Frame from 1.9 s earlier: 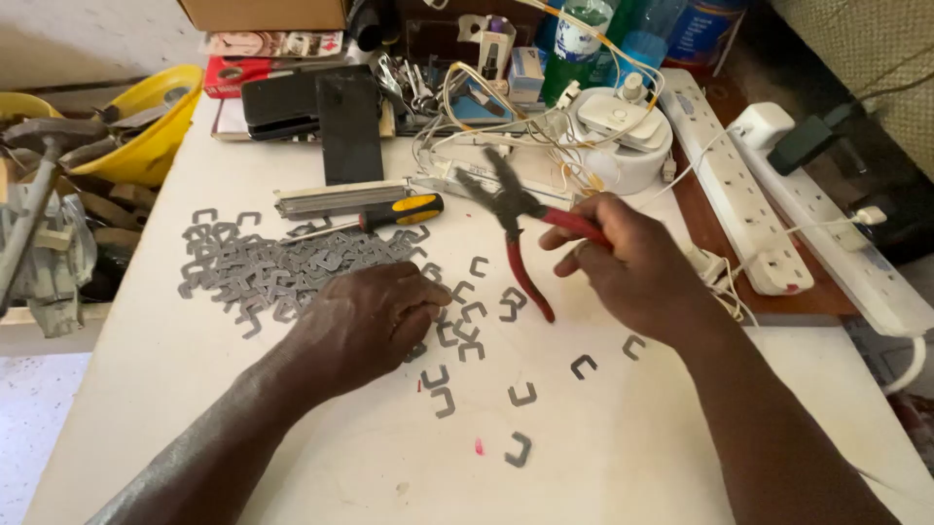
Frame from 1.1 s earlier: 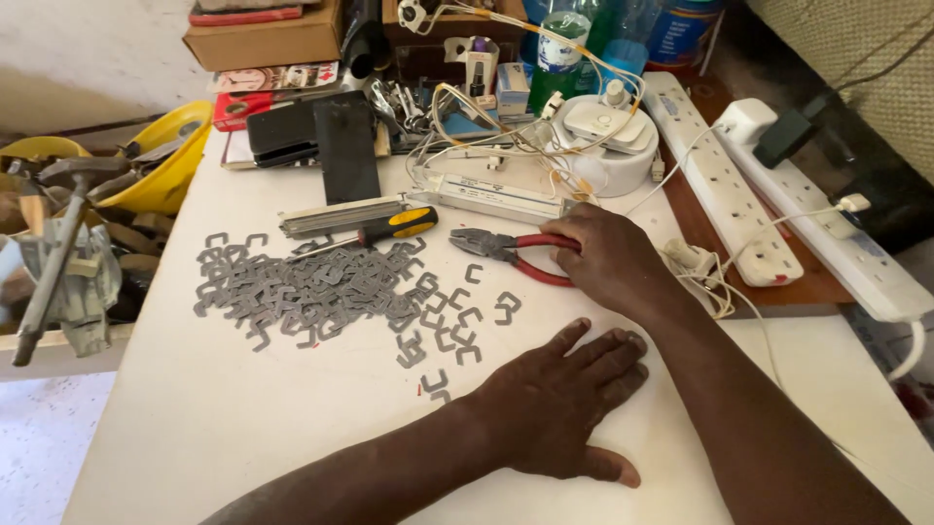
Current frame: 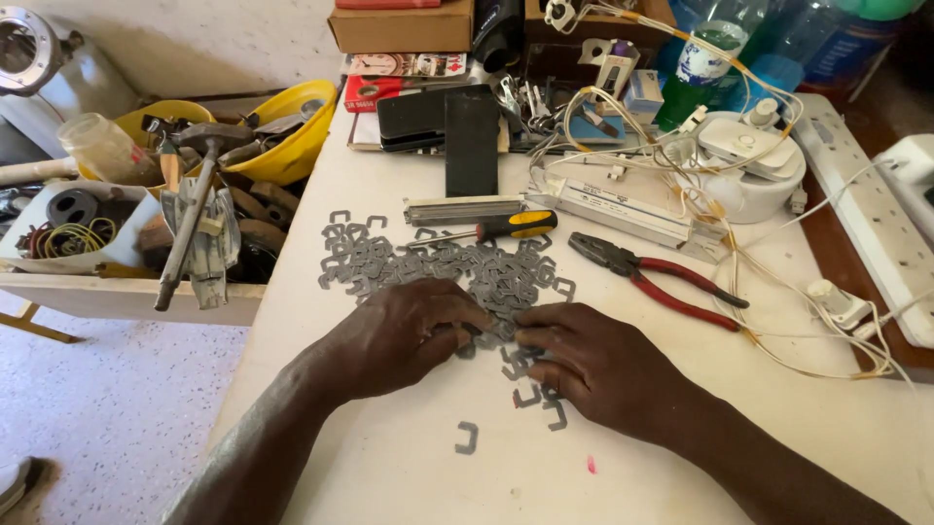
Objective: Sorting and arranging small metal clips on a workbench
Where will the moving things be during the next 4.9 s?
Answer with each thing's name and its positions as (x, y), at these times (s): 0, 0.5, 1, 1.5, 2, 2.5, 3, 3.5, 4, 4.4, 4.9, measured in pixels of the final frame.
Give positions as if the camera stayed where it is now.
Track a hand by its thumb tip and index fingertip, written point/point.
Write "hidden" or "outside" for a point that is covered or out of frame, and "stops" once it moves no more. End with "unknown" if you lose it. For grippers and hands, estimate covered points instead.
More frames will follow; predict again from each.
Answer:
pile of grey U-shaped metal clips: (452, 280) (451, 293) (464, 301) (460, 292) (464, 301) (458, 283) (462, 292) (459, 280) (455, 275) (456, 283) (450, 273)
left hand: (457, 334)/(490, 326) (389, 256)/(422, 243) (423, 278)/(443, 270) (471, 323)/(474, 298) (470, 320)/(469, 312) (488, 337)/(484, 332) (491, 321)/(490, 320) (496, 324)/(494, 330) (505, 344)/(514, 353) (498, 345)/(506, 354) (492, 334)/(498, 337)
right hand: (532, 372)/(516, 338) (510, 359)/(497, 328) (565, 310)/(550, 294) (519, 354)/(521, 326) (557, 321)/(548, 307) (525, 353)/(521, 333) (550, 310)/(536, 298) (539, 327)/(521, 314) (735, 77)/(732, 63) (606, 147)/(599, 128) (634, 99)/(620, 95)

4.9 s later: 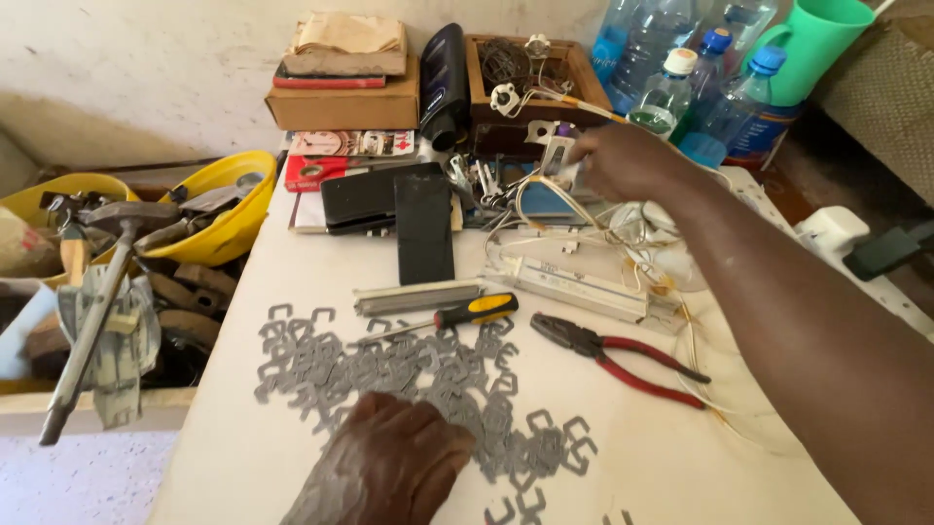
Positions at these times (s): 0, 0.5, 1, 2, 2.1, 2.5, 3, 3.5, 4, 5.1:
small flat metal blade: hidden (576, 342) (643, 375) (633, 404) (628, 405) (617, 411) (612, 420) (632, 407) (629, 408) (623, 420)
pile of grey U-shaped metal clips: (409, 379) (414, 357) (429, 395) (412, 379) (413, 377) (429, 380) (412, 382) (401, 375) (404, 386) (409, 379)
left hand: (460, 451)/(466, 450) (449, 412)/(451, 403) (447, 439)/(450, 429) (478, 478)/(506, 463) (516, 467)/(523, 445) (458, 428)/(464, 432) (514, 486)/(516, 478) (540, 443)/(548, 436) (488, 401)/(497, 374) (485, 406)/(497, 407)
right hand: (582, 176)/(567, 170) (579, 360)/(568, 339) (651, 412)/(624, 388) (634, 422)/(610, 391) (631, 425)/(610, 387) (620, 429)/(600, 396) (612, 434)/(594, 415) (633, 421)/(615, 401) (630, 423)/(615, 404) (613, 427)/(594, 418)

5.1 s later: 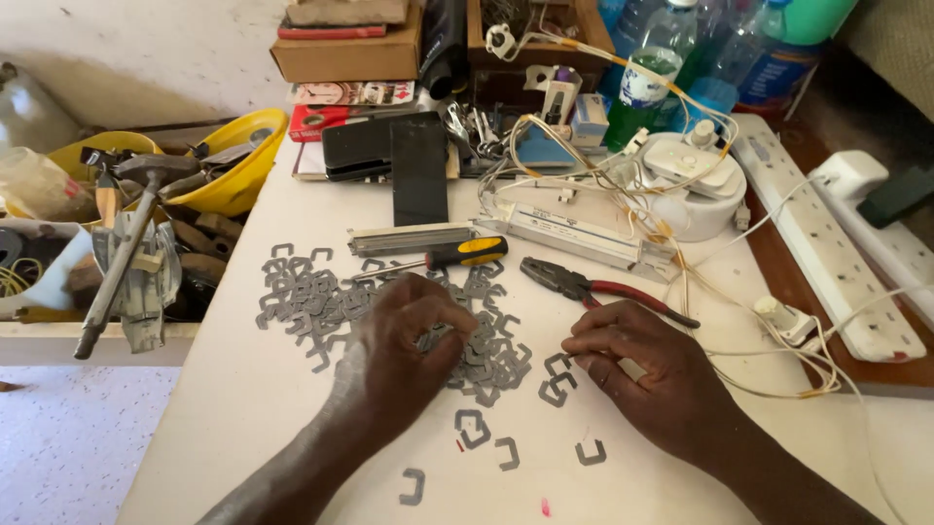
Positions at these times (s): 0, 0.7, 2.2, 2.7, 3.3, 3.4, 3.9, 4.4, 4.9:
small flat metal blade: (591, 350) (566, 361) (555, 457) (543, 446) (533, 473) (528, 477) (523, 473) (551, 445) (555, 427)
grey U-shaped metal clip: (590, 452) (590, 452) (529, 489) (522, 485) (523, 493) (525, 492) (522, 489) stops
left hand: (457, 332)/(468, 333) (536, 426)/(541, 443) outside/(537, 512) outside/(518, 508) outside/(524, 514) outside/(524, 516) outside/(520, 510) outside/(523, 510) outside/(522, 509)
right hand: (581, 357)/(564, 349) (572, 363)/(550, 350) (566, 459)/(553, 454) (551, 444)/(539, 437) (537, 470)/(522, 461) (532, 474)/(517, 470) (527, 469)/(511, 463) (555, 435)/(536, 429) (563, 420)/(526, 395)

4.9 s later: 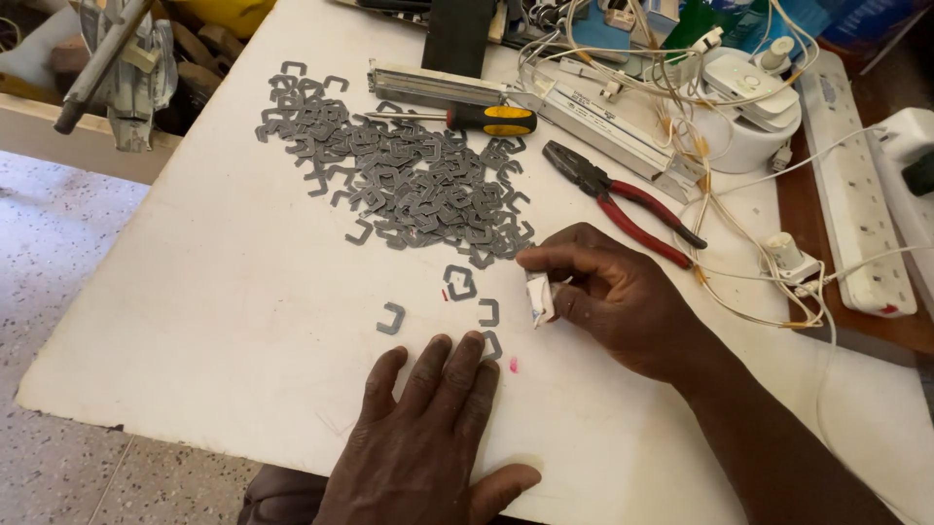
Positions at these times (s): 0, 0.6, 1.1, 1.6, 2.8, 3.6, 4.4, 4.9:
small flat metal blade: (540, 298) (529, 289) (543, 291) (533, 299) (521, 326) (498, 333) (504, 340) (506, 350)
left hand: (534, 471)/(489, 362) (529, 467)/(490, 361) (528, 466)/(491, 362) (529, 464)/(490, 356) (524, 466)/(490, 366) (502, 447)/(483, 369) stops
right hand: (549, 293)/(519, 262) (539, 298)/(522, 295) (545, 302)/(512, 254) (543, 305)/(544, 294) (533, 340)/(515, 314) (510, 331)/(499, 327) (515, 334)/(505, 332) (517, 347)/(504, 345)

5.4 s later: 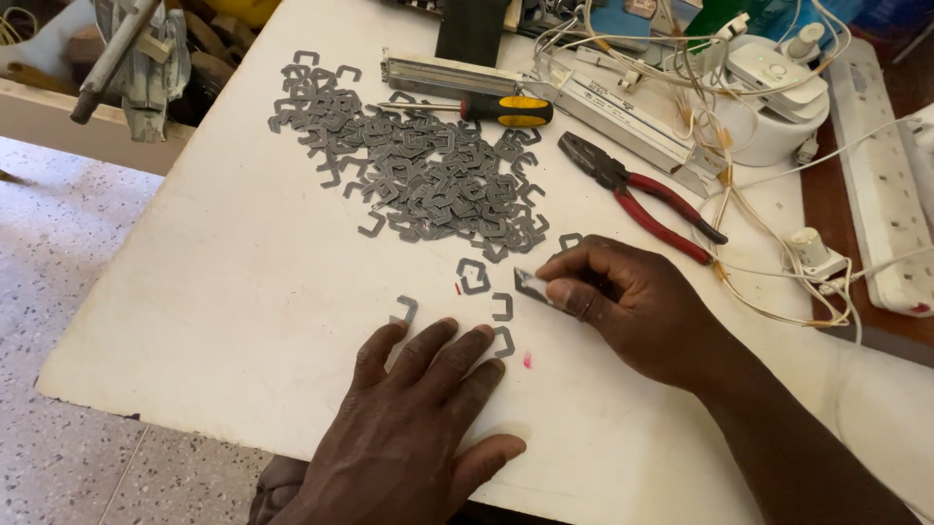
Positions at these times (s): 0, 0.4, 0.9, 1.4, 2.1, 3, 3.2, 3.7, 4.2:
small flat metal blade: (536, 287) (578, 233) (574, 234) (581, 227) (582, 228) (576, 231) (574, 234) stops
pile of grey U-shaped metal clips: (420, 168) (420, 168) (426, 159) (430, 158) (435, 159) stops
left hand: (516, 443)/(497, 364) (509, 433)/(493, 368) (461, 205)/(449, 210) (501, 180)/(502, 188) (451, 191)/(458, 174) (450, 139)/(481, 129) (457, 139)/(478, 130) (455, 217)/(456, 187) (436, 148)/(437, 156)
right hand: (551, 291)/(542, 280) (594, 233)/(574, 211) (591, 235)/(570, 213) (601, 231)/(579, 213) (601, 234)/(582, 211) (595, 242)/(581, 215) stops

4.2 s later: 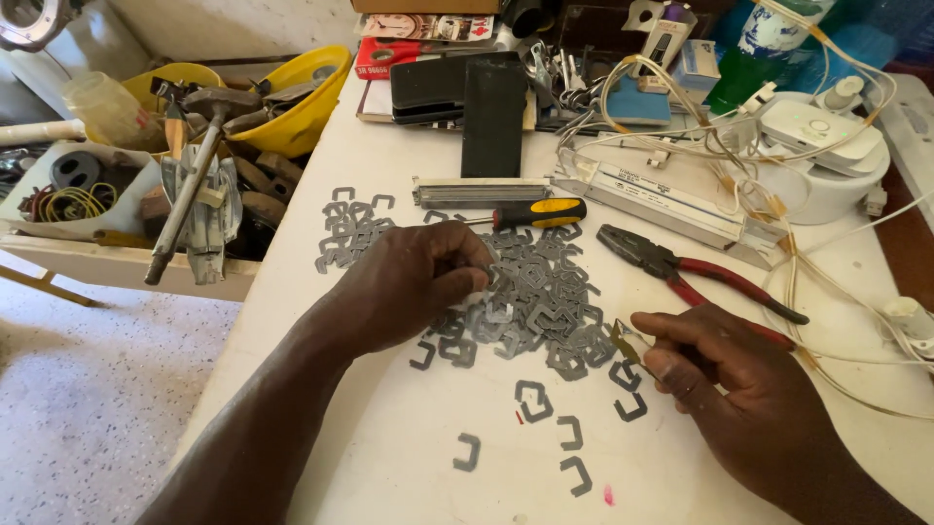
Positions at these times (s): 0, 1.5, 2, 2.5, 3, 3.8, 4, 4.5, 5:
small flat metal blade: (629, 344) (627, 347) (645, 358) (737, 281) (754, 266) (640, 360) (631, 371) (629, 383) (627, 378)
pile of grey U-shaped metal clips: (482, 287) (473, 286) (469, 290) (469, 290) (479, 298) (455, 277) stops
grey U-shaped metal clip: hidden hidden (619, 452) (587, 406) (652, 425) (599, 398) (603, 396) stops
left hand: (479, 277)/(480, 284) (484, 303)/(486, 314) (603, 442)/(614, 452) (570, 401)/(573, 406) (650, 417)/(651, 420) (588, 375)/(585, 378) (598, 394)/(576, 390) (591, 383)/(573, 391) (585, 382)/(562, 399)
right hand: (655, 357)/(636, 323) (652, 360)/(631, 323) (665, 364)/(655, 358) (752, 297)/(751, 285) (774, 281)/(764, 253) (656, 369)/(634, 356) (650, 381)/(627, 358) (643, 386)/(630, 378) (643, 379)/(627, 373)

